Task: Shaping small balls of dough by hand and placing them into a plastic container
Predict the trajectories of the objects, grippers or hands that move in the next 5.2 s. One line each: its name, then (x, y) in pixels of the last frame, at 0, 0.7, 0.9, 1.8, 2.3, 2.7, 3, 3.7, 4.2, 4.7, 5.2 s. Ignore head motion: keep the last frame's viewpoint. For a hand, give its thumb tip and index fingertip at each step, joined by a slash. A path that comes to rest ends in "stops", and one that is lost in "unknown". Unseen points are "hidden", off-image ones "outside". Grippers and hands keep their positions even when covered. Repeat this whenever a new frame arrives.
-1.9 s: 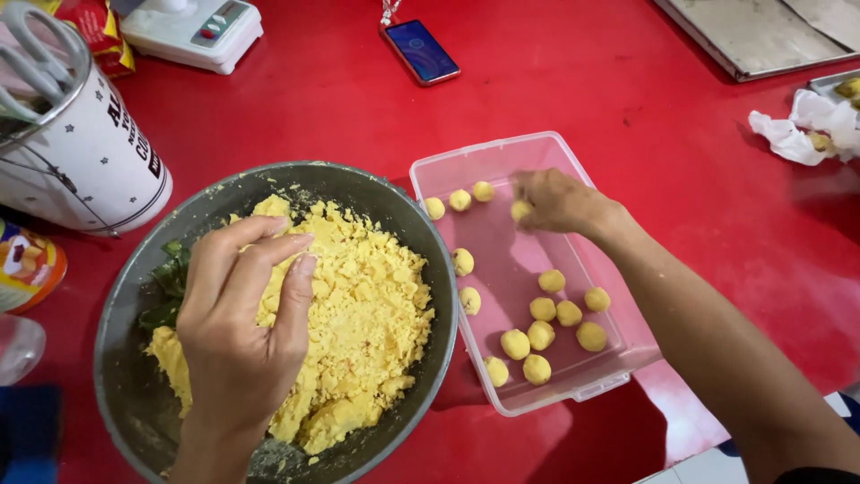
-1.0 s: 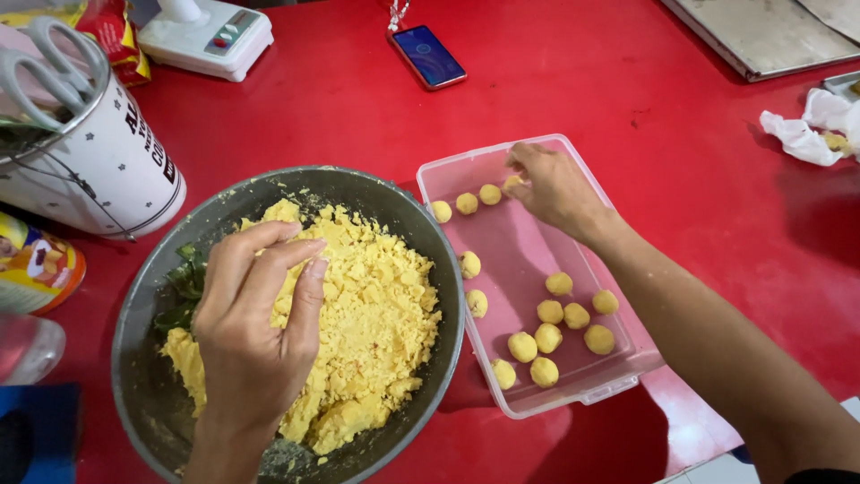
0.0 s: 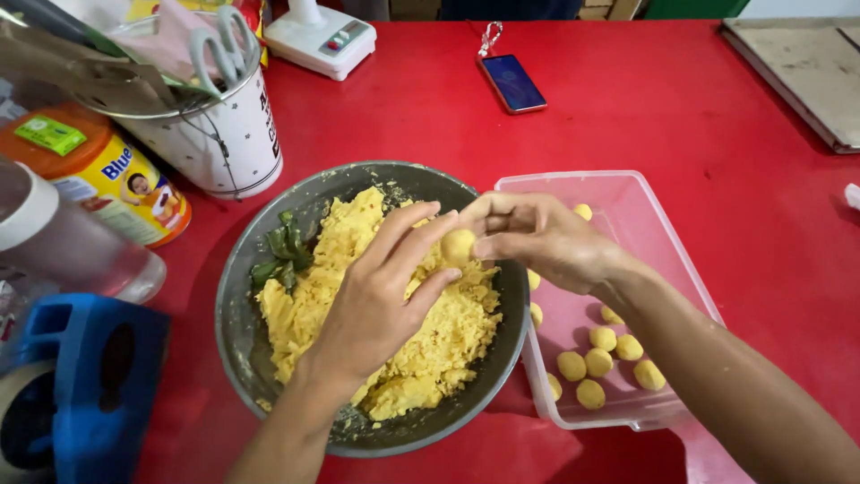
yellow dough ball: (458, 245) (420, 251) (414, 256) (389, 256) (393, 249) (428, 262) (434, 265) (443, 270) (449, 265) stops
left hand: (455, 272)/(455, 215) (437, 267)/(441, 230) (435, 265)/(441, 230) (432, 265)/(431, 230) (427, 263)/(429, 224) (468, 277)/(460, 230) (451, 261)/(438, 217) (421, 256)/(431, 221) (429, 251)/(427, 231) (415, 244)/(418, 217) (410, 242)/(411, 211)
right hand: (473, 251)/(456, 233) (452, 253)/(448, 235) (448, 255)/(447, 236) (445, 248)/(441, 230) (449, 247)/(439, 230) (443, 187)/(410, 243) (449, 191)/(467, 260) (430, 232)/(439, 263) (442, 206)/(460, 271) (461, 188)/(428, 270) (441, 235)/(420, 229)

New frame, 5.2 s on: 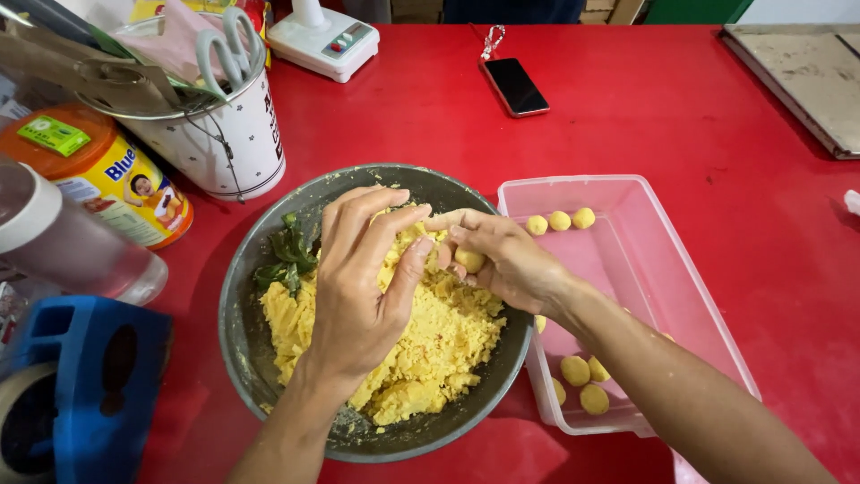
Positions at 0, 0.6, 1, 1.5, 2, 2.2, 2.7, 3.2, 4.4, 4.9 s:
yellow dough ball: (470, 257) (476, 246) (481, 242) (486, 237) (487, 231) (488, 229) (488, 232) (503, 244) (513, 228) (513, 228)
left hand: (424, 240)/(424, 210) (423, 239)/(427, 218) (430, 241)/(434, 218) (431, 242)/(432, 221) (428, 243)/(432, 222) (426, 241)/(427, 221) (427, 243)/(427, 223) (430, 243)/(430, 222) (443, 247)/(445, 227) (444, 249)/(444, 229)
right hand: (450, 235)/(429, 229) (433, 254)/(437, 255) (468, 191)/(504, 257) (476, 188)/(449, 228) (481, 177)/(507, 261) (507, 163)/(455, 212) (470, 196)/(457, 230) (485, 175)/(502, 245) (547, 231)/(551, 224) (530, 275)/(524, 260)

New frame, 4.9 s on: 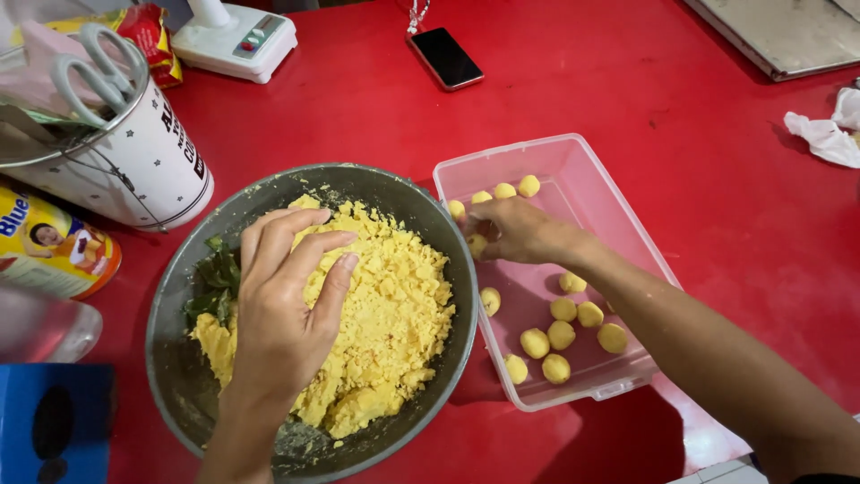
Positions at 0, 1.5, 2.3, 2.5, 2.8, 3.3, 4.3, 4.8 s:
yellow dough ball: (477, 245) (367, 267) (363, 264) (360, 256) (364, 261) (389, 281) (393, 281) (380, 272)
left hand: (352, 258)/(351, 236) (380, 278)/(370, 255) (380, 280)/(364, 248) (378, 281)/(357, 240) (383, 282)/(362, 242) (400, 295)/(350, 222) (355, 271)/(351, 246) (344, 269)/(348, 247)
right hand: (478, 257)/(470, 242) (377, 264)/(384, 252) (378, 257)/(384, 246) (384, 216)/(380, 228) (388, 211)/(380, 221) (364, 228)/(358, 276) (356, 250)/(367, 289) (357, 251)/(360, 266)

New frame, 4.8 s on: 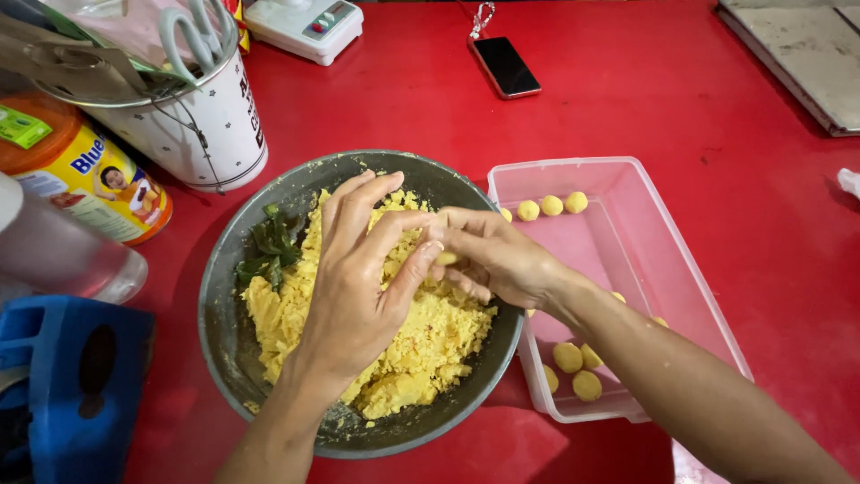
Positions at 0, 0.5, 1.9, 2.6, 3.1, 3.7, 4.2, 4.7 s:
yellow dough ball: (447, 255) (471, 256) (485, 266) (473, 269) (461, 261) (465, 265) (475, 261) (472, 248)
left hand: (432, 243)/(434, 224) (434, 246)/(428, 221) (413, 231)/(411, 210) stops
right hand: (429, 232)/(427, 247) (447, 204)/(462, 266) (449, 193)/(467, 271) (466, 183)/(408, 250) (437, 216)/(438, 267) (426, 250)/(421, 247) (468, 179)/(422, 240) (458, 183)/(430, 224)

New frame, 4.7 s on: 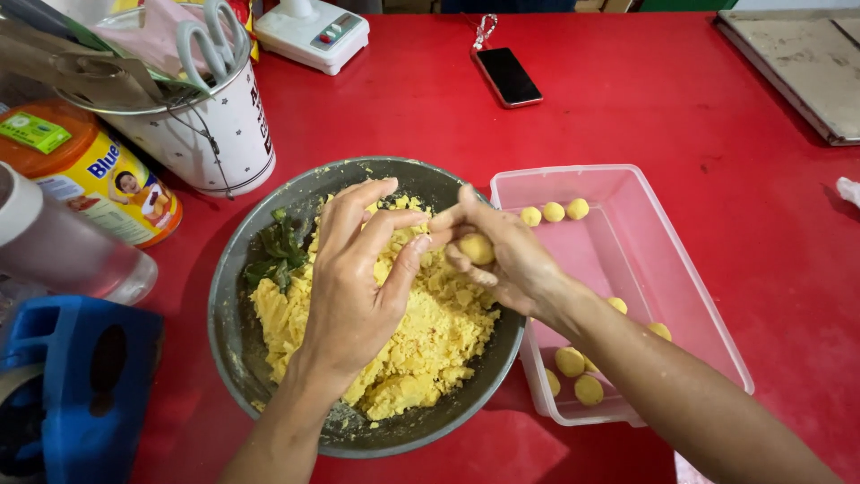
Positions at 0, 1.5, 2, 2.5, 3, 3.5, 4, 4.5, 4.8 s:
yellow dough ball: (476, 249) (567, 284) (566, 288) (603, 360) stops
yellow dough ball: hidden (634, 333) (634, 333) (634, 333) (634, 333) (634, 333) (629, 373) (631, 376) (633, 378)
yellow dough ball: hidden (653, 359) (653, 359) (653, 359) (653, 359) (653, 359) (670, 368) hidden hidden
yellow dough ball: (615, 305) (615, 305) (615, 305) (615, 305) (615, 305) (626, 313) (638, 321) (644, 310) (644, 310)
left hand: (419, 240)/(420, 219) (434, 232)/(436, 220) (432, 233)/(434, 222) (432, 231)/(435, 223) (431, 234)/(434, 224) (434, 237)/(437, 227) (435, 241)/(437, 229) (440, 249)/(441, 235) (439, 249)/(442, 237)
right hand: (461, 189)/(434, 228) (569, 308)/(553, 284) (576, 306)/(549, 270) (583, 317)/(553, 288) (608, 299)/(585, 275) (596, 319)/(574, 296) (621, 350)/(582, 351) (596, 385)/(586, 381) (590, 381)/(584, 369)

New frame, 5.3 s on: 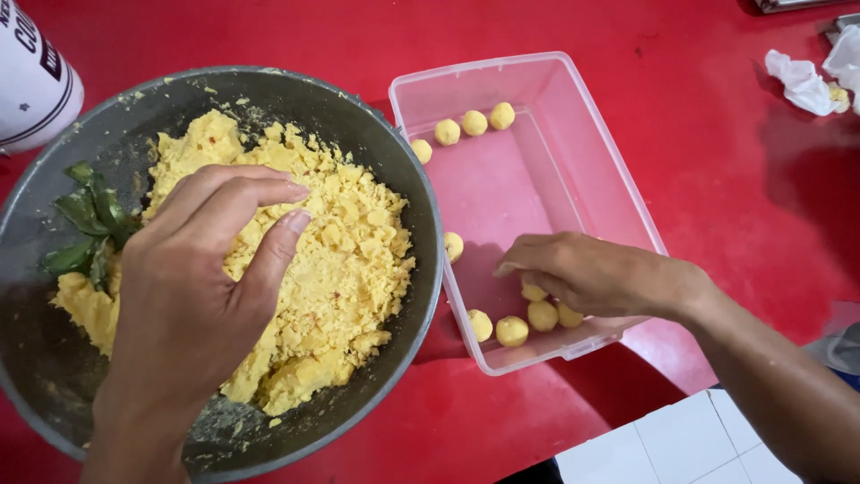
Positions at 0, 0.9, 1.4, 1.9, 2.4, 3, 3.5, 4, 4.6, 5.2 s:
yellow dough ball: (453, 246) (453, 246) (453, 246) (453, 246) (453, 246) (453, 246) (453, 246) (452, 200) (302, 206) (307, 214)
yellow dough ball: (533, 288) (556, 280) stops
yellow dough ball: (573, 245) (573, 245) (573, 245) (573, 245) (561, 248) (603, 268) (603, 270) (602, 273) hidden hidden
yellow dough ball: (598, 254) (604, 257) (596, 254) (612, 285) (614, 293) (614, 293) (614, 293) (614, 293) hidden hidden
left hand: (297, 216)/(300, 192) (300, 218)/(303, 194) (305, 225)/(307, 200) (305, 225)/(303, 199) (307, 226)/(304, 207) (309, 230)/(307, 211) (311, 230)/(305, 205) (321, 233)/(322, 190) (326, 235)/(313, 189) (327, 238)/(323, 189)
right hand: (542, 273)/(503, 282) (607, 267)/(612, 252) (604, 246)/(604, 239) (632, 251)/(630, 282) (569, 262)/(542, 243) (608, 260)/(569, 252) (515, 252)/(487, 217) (466, 217)/(446, 178) (343, 208)/(329, 179) (332, 205)/(336, 190)

